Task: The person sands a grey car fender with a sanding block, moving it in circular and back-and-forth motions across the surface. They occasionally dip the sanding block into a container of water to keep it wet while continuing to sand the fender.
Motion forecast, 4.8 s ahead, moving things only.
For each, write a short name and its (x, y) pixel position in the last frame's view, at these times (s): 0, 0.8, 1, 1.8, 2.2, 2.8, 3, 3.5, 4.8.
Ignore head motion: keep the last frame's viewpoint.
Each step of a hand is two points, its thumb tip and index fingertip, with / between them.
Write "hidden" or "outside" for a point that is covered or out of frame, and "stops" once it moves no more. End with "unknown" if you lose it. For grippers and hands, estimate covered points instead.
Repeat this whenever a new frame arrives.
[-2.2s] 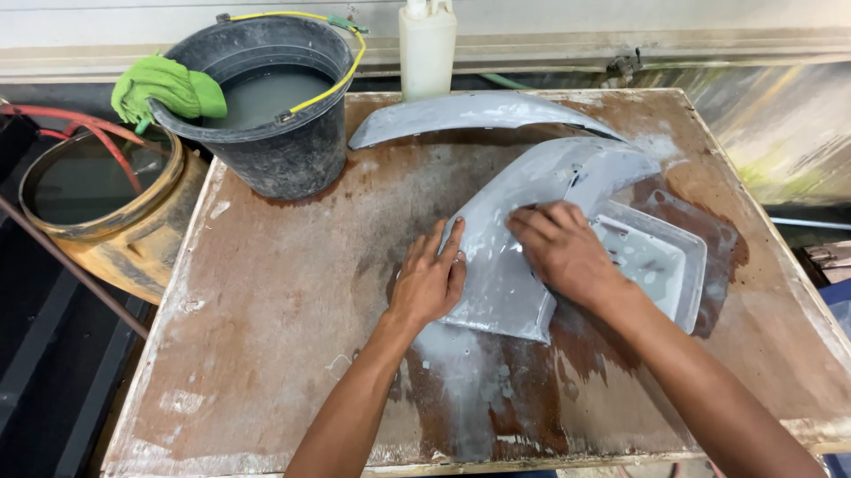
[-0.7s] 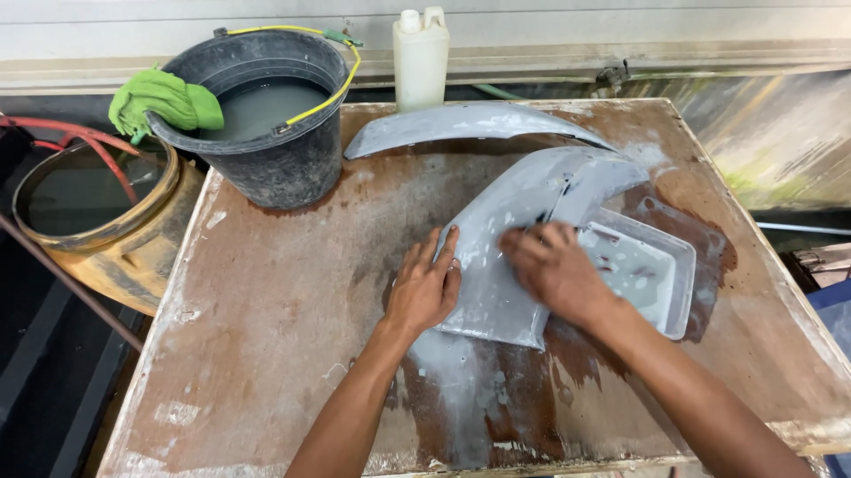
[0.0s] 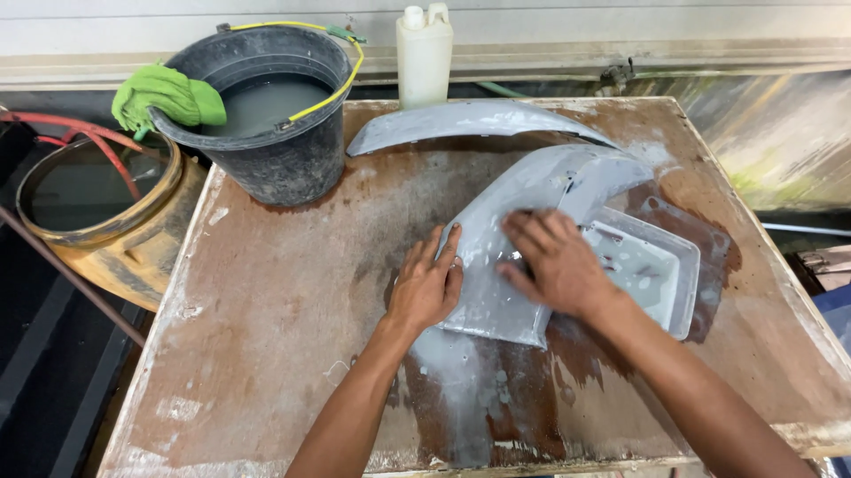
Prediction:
right hand: (498, 264)/(500, 225) (493, 274)/(493, 225) (480, 342)/(472, 286) (498, 280)/(500, 223) (513, 259)/(512, 211) (496, 294)/(499, 239) (499, 298)/(496, 249) (502, 270)/(501, 224) (509, 243)/(501, 232)

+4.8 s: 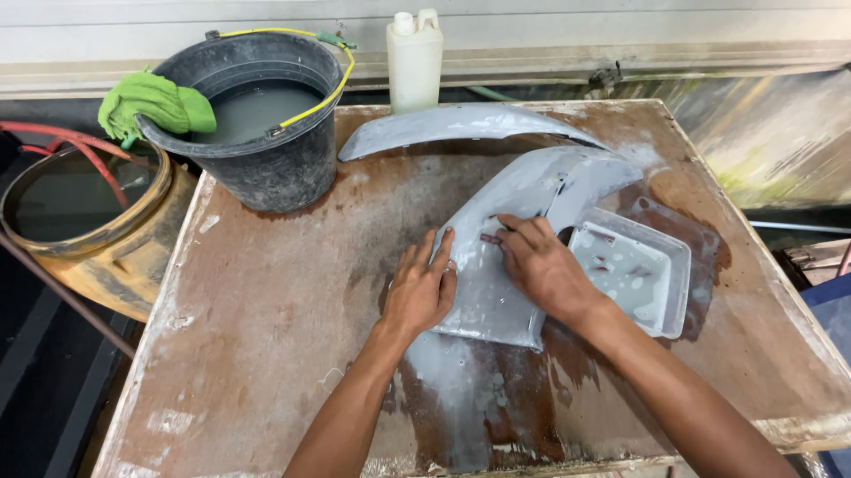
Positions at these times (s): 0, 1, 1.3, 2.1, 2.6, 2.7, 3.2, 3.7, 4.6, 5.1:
small maroon sanding pad: (493, 238) (487, 242) (474, 239) (483, 254) (494, 257) (494, 258) (518, 230) (489, 253) (492, 227) (494, 233)
left hand: (447, 268)/(451, 232) (475, 236)/(472, 230) (463, 230)/(466, 218) (483, 259)/(488, 232) (491, 268)/(495, 227) (492, 269)/(498, 228) (457, 250)/(452, 227) (447, 255)/(441, 219) (447, 263)/(445, 227) (442, 263)/(442, 228)
right hand: (503, 245)/(496, 235) (495, 259)/(504, 218) (490, 245)/(490, 235) (494, 263)/(489, 263) (501, 271)/(502, 250) (500, 274)/(498, 255) (515, 238)/(511, 235) (479, 284)/(473, 263) (484, 281)/(484, 233) (473, 297)/(480, 240)

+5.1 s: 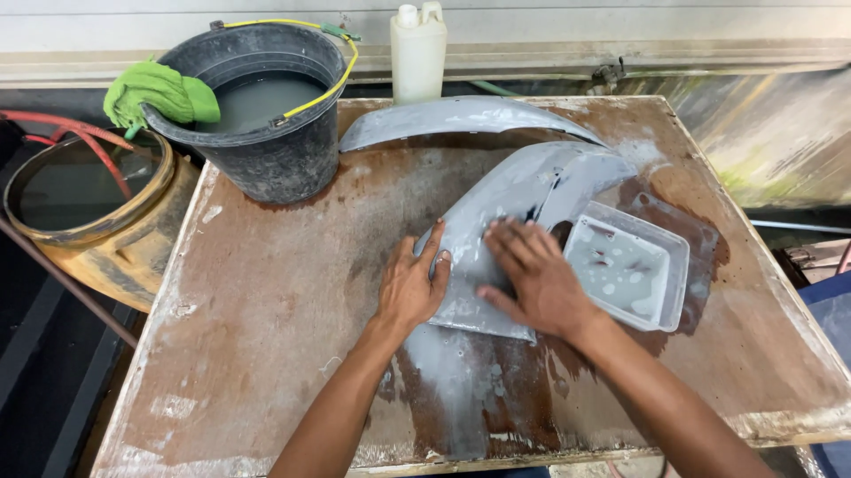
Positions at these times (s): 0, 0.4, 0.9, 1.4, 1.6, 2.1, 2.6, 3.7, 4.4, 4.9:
small maroon sanding pad: (496, 228) (505, 214) (492, 228) (488, 247) (489, 248) (509, 212) (508, 212) (480, 256) (503, 220) (502, 222)
right hand: (473, 293)/(482, 235) (477, 270)/(492, 217) (473, 288)/(480, 233) (491, 265)/(479, 260) (495, 268)/(483, 263) (529, 228)/(504, 220) (521, 236)/(499, 223) (479, 282)/(474, 277) (493, 235)/(489, 231) (489, 237)/(492, 240)

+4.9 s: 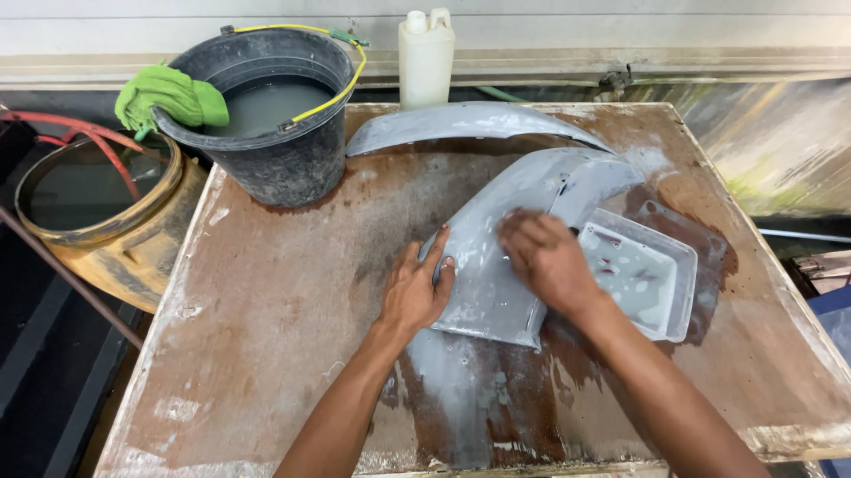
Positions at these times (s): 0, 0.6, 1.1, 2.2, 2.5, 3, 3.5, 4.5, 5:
small maroon sanding pad: (508, 224) (483, 276) (473, 280) hidden hidden hidden hidden hidden hidden
right hand: (495, 239)/(498, 242) (478, 304)/(477, 297) (470, 358)/(466, 293) (453, 329)/(479, 271) (456, 296)/(483, 245) (453, 294)/(481, 247) (455, 286)/(481, 237) (460, 290)/(484, 243) (462, 291)/(484, 243)

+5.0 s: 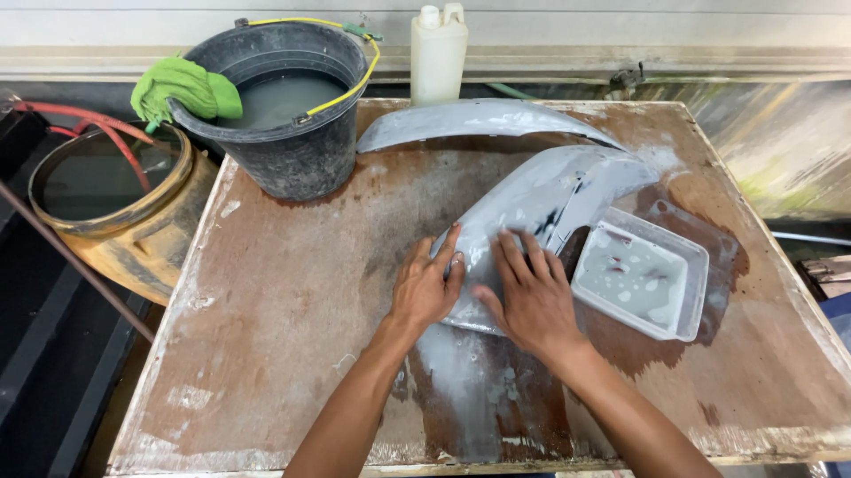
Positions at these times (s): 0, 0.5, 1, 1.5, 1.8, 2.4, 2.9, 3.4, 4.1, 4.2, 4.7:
right hand: (473, 288)/(495, 241) (473, 287)/(493, 239) (465, 299)/(478, 252) (464, 289)/(484, 241) (476, 313)/(497, 267) (462, 284)/(483, 239) (464, 285)/(483, 241) (468, 281)/(488, 237) (482, 327)/(505, 274) (483, 333)/(508, 279) (484, 321)/(504, 272)

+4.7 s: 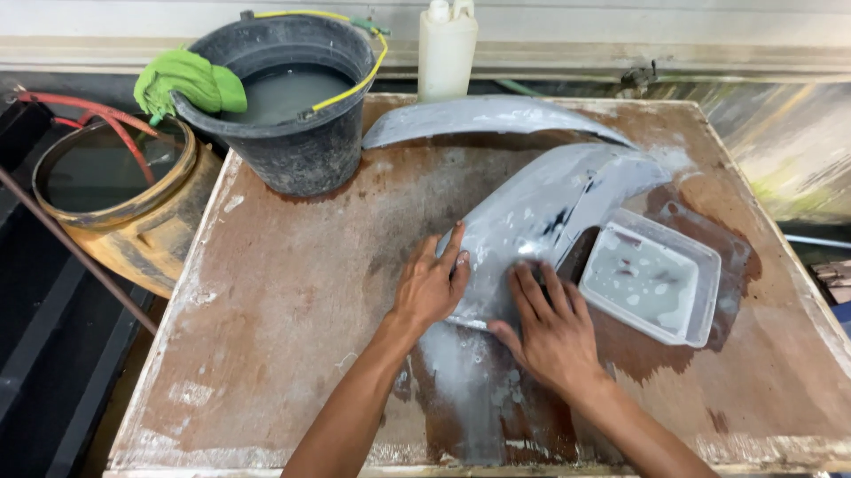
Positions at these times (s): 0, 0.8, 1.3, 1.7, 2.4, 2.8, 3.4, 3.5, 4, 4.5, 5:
right hand: (490, 322)/(511, 272) (480, 291)/(503, 245) (483, 294)/(506, 248) (465, 274)/(493, 227) (490, 315)/(518, 264) (490, 309)/(498, 252) (490, 335)/(495, 276) (497, 335)/(499, 285) (495, 345)/(495, 289) (489, 349)/(491, 289) (488, 350)/(489, 290)

